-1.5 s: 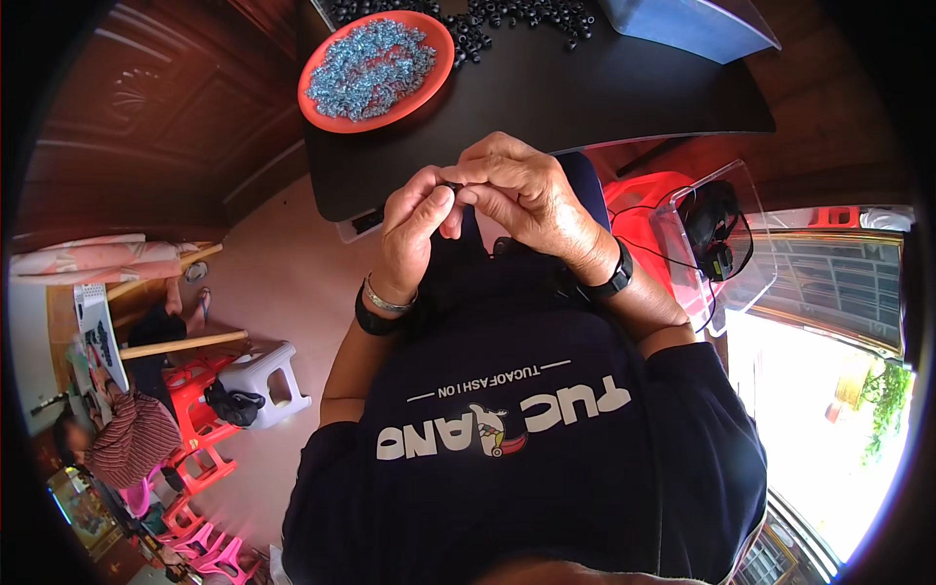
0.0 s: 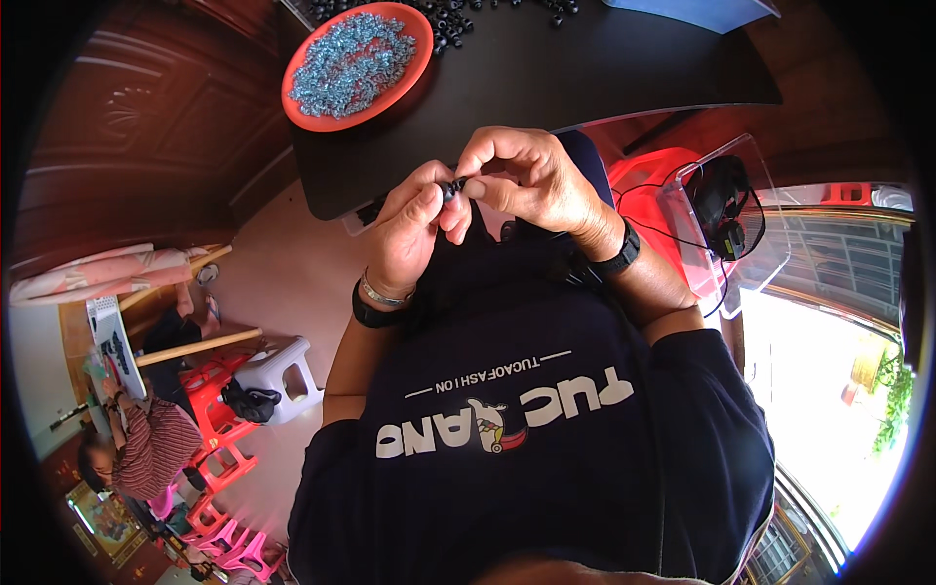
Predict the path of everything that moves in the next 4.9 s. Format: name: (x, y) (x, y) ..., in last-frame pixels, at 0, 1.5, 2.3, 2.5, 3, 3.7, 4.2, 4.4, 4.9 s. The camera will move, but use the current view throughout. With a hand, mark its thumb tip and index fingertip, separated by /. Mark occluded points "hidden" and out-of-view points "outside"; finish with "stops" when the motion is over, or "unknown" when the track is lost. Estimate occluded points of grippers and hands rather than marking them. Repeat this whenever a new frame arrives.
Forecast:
small black plastic fitting: (452, 187) (449, 210) (441, 181) (440, 172) (433, 161) (434, 176) (433, 175) (441, 177) (449, 179)
left hand: (428, 185)/(457, 194) (429, 199)/(479, 208) (409, 153)/(455, 170) (405, 150)/(448, 165) (400, 142)/(441, 149) (402, 153)/(436, 170) (402, 162)/(444, 174) (413, 160)/(456, 169) (416, 156)/(451, 183)
right hand: (471, 188)/(467, 181) (466, 221)/(443, 201) (453, 198)/(441, 167) (450, 188)/(441, 159) (443, 178)/(432, 148) (446, 182)/(428, 166) (445, 196)/(431, 159) (445, 202)/(431, 159) (450, 190)/(445, 169)

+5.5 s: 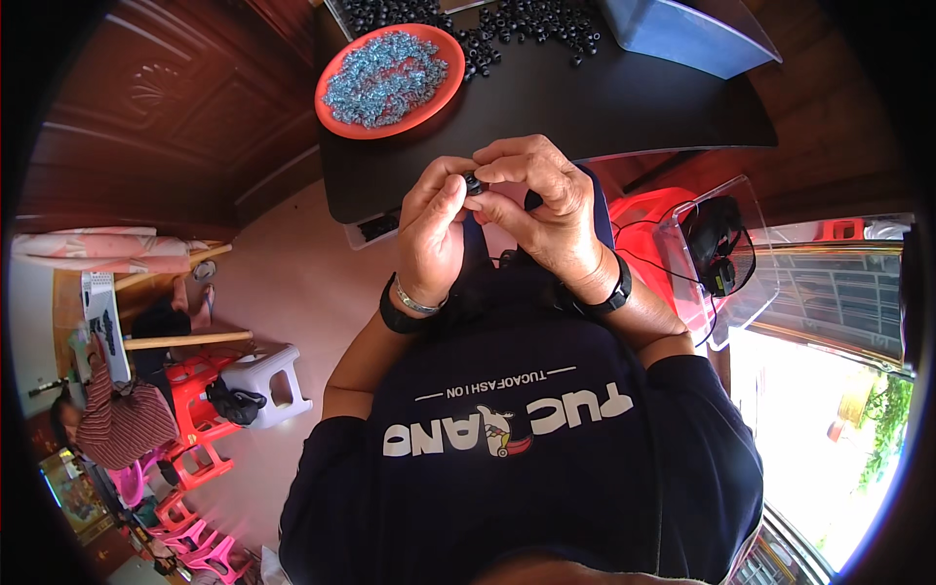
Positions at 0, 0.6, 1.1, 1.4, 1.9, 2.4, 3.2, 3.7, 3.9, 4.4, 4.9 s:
small black plastic fitting: (472, 183) (470, 180) (466, 183) (470, 187) (461, 174) (470, 183) (505, 161) hidden hidden hidden hidden
left hand: (450, 173)/(481, 170) (456, 180)/(475, 173) (469, 189)/(471, 176) (470, 191)/(473, 180) (437, 168)/(466, 170) (443, 172)/(477, 174) (442, 172)/(474, 179) (424, 171)/(456, 182) (422, 169)/(453, 183) (415, 175)/(444, 184) (413, 179)/(440, 187)
right hand: (473, 201)/(487, 177) (481, 191)/(489, 173) (486, 188)/(484, 173) (493, 187)/(489, 175) (469, 196)/(474, 166) (467, 200)/(478, 169) (494, 168)/(503, 142) outside outside (542, 24)/(541, 24) (540, 24)/(540, 17)

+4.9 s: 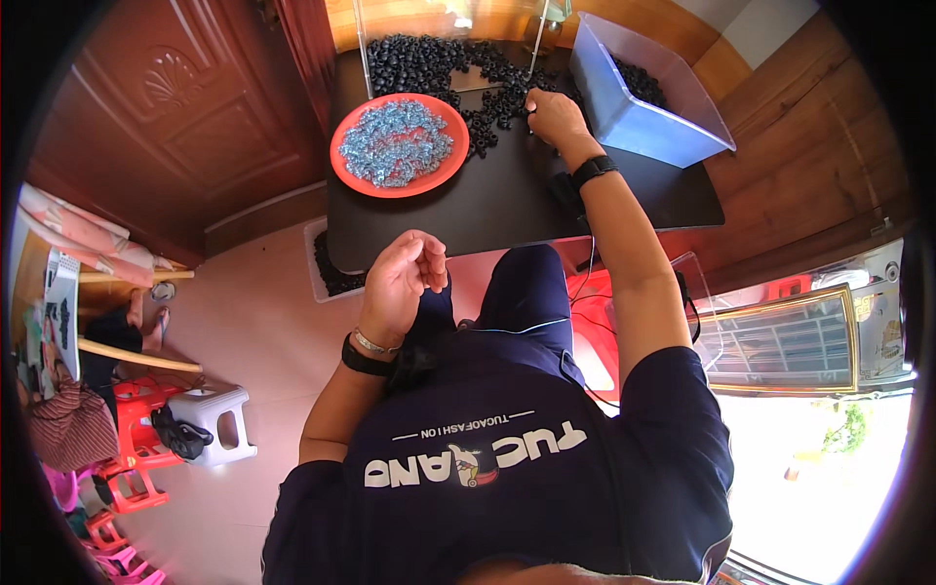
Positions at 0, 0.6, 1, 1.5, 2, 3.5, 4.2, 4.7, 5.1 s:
small black plastic cap: hidden (467, 204) (452, 231) (448, 247) (443, 247) (385, 199) stops
left hand: (413, 241)/(435, 251) (428, 214)/(458, 225) (433, 228)/(460, 227) (429, 241)/(453, 247) (427, 242)/(451, 246) (370, 200)/(387, 201) stops
right hand: (530, 112)/(531, 106) (478, 209)/(469, 188) (455, 249)/(453, 215) (447, 263)/(444, 236) (442, 265)/(446, 239) (430, 167)/(429, 169) (424, 165)/(426, 165) (427, 157)/(430, 148) (425, 146)/(418, 140)

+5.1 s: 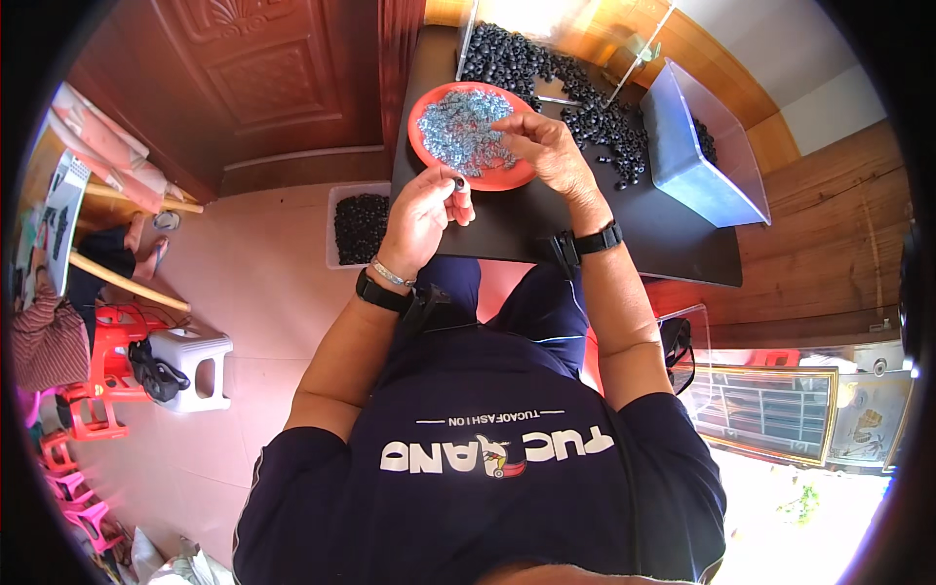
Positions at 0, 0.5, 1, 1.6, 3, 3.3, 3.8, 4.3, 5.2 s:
small black plastic cap: (458, 183) (452, 176) (442, 180) (448, 183) (510, 214) (511, 215) (498, 219) (503, 224) (506, 230)
small bluish metal spring: (497, 133) (457, 168) hidden hidden hidden hidden hidden hidden hidden
small black plastic insert: hidden hidden hidden hidden (533, 203) (525, 214) (511, 226) (522, 228) (516, 233)
left hand: (445, 181)/(460, 183) (438, 174)/(456, 178) (431, 177)/(449, 179) (435, 179)/(452, 187) (497, 209)/(512, 216) (498, 210)/(513, 219) (483, 211)/(503, 222) (488, 218)/(505, 227) (499, 224)/(510, 230)
right hand: (505, 143)/(498, 135) (468, 168)/(462, 166) (454, 192)/(457, 184) (610, 154)/(605, 148) (547, 198)/(546, 192) (535, 213)/(534, 203) (518, 230)/(510, 218) (533, 230)/(523, 220) (529, 232)/(518, 233)

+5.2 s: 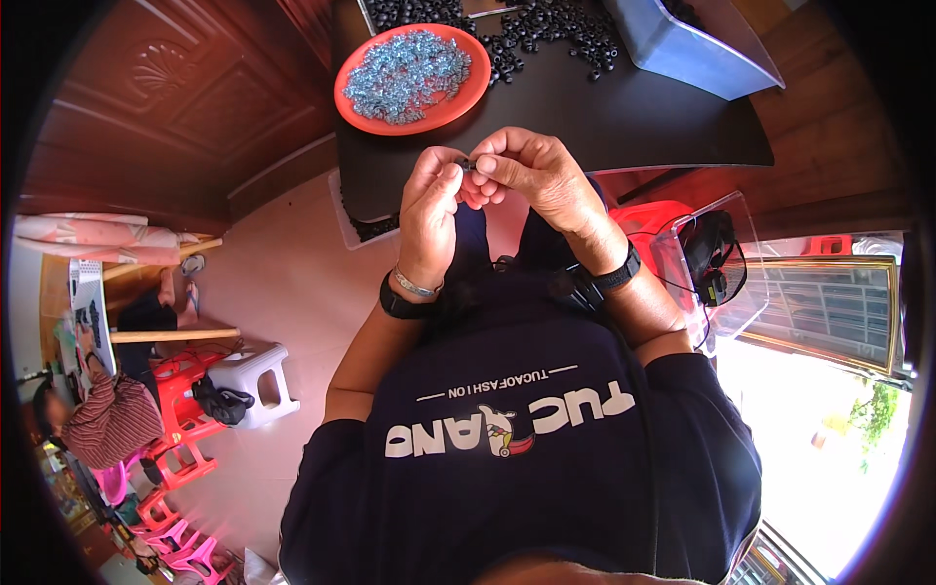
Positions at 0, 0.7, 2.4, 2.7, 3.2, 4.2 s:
small black plastic cap: (461, 164) (467, 171) (464, 180) (466, 178) (469, 186) hidden
left hand: (449, 161)/(468, 162) (458, 170)/(481, 156) (442, 174)/(472, 168) (446, 166)/(477, 157) (447, 173)/(479, 178) (466, 179)/(490, 195)
right hand: (483, 158)/(476, 163) (478, 170)/(457, 155) (472, 203)/(465, 163) (470, 195)/(466, 159) (484, 194)/(472, 169) (488, 200)/(480, 175)

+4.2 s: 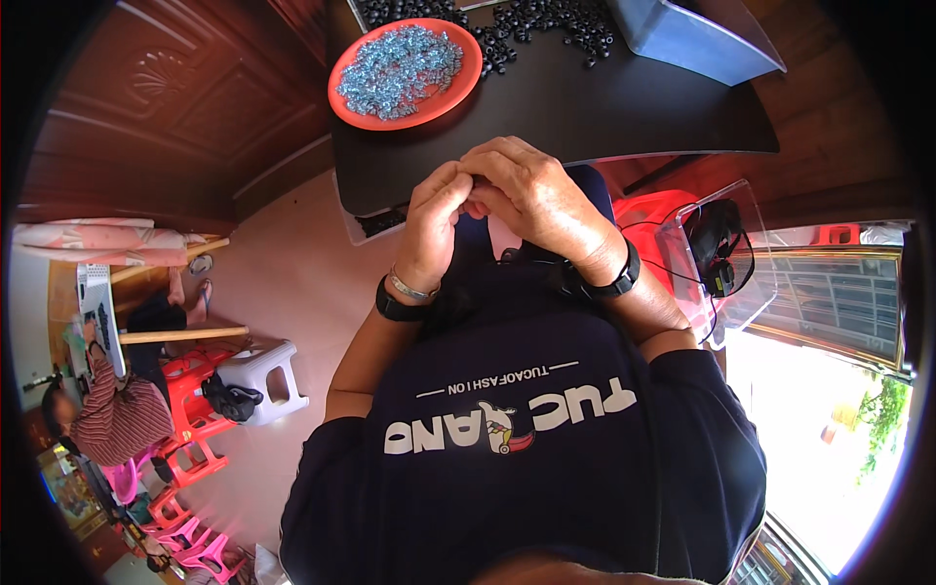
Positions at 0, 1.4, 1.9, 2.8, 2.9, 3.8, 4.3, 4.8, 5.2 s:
small black plastic cap: hidden (463, 172) (482, 157) hidden hidden hidden hidden hidden hidden
small black plastic cap: hidden hidden hidden hidden hidden (472, 129) (451, 164) (450, 167) (428, 171)
left hand: (458, 171)/(483, 186) (441, 165)/(474, 162) (443, 165)/(475, 173) (411, 146)/(438, 157) (412, 146)/(439, 156) (440, 138)/(464, 133) (430, 159)/(457, 158) (428, 162)/(453, 159) (408, 168)/(436, 168)
right hand: (481, 191)/(471, 166) (464, 195)/(459, 155) (485, 171)/(488, 141) (576, 30)/(571, 27) (579, 34)/(577, 32) (482, 147)/(466, 95) (459, 182)/(452, 152) (461, 179)/(452, 156) (446, 166)/(435, 150)

